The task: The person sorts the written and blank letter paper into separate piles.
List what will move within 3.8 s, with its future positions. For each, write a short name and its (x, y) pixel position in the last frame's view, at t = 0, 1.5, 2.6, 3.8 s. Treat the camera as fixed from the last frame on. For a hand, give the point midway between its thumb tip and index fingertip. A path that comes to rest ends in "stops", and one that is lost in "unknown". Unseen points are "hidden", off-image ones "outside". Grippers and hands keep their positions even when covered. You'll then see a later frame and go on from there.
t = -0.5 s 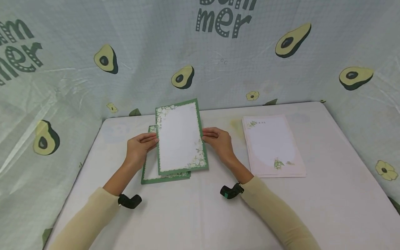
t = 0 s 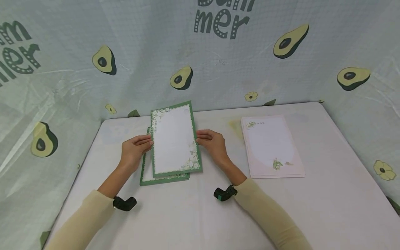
green-bordered floral letter paper: (176, 140) (164, 145) (164, 150) (165, 152)
left hand: (149, 139) (139, 143) (140, 148) (142, 148)
right hand: (194, 136) (183, 142) (183, 146) (183, 149)

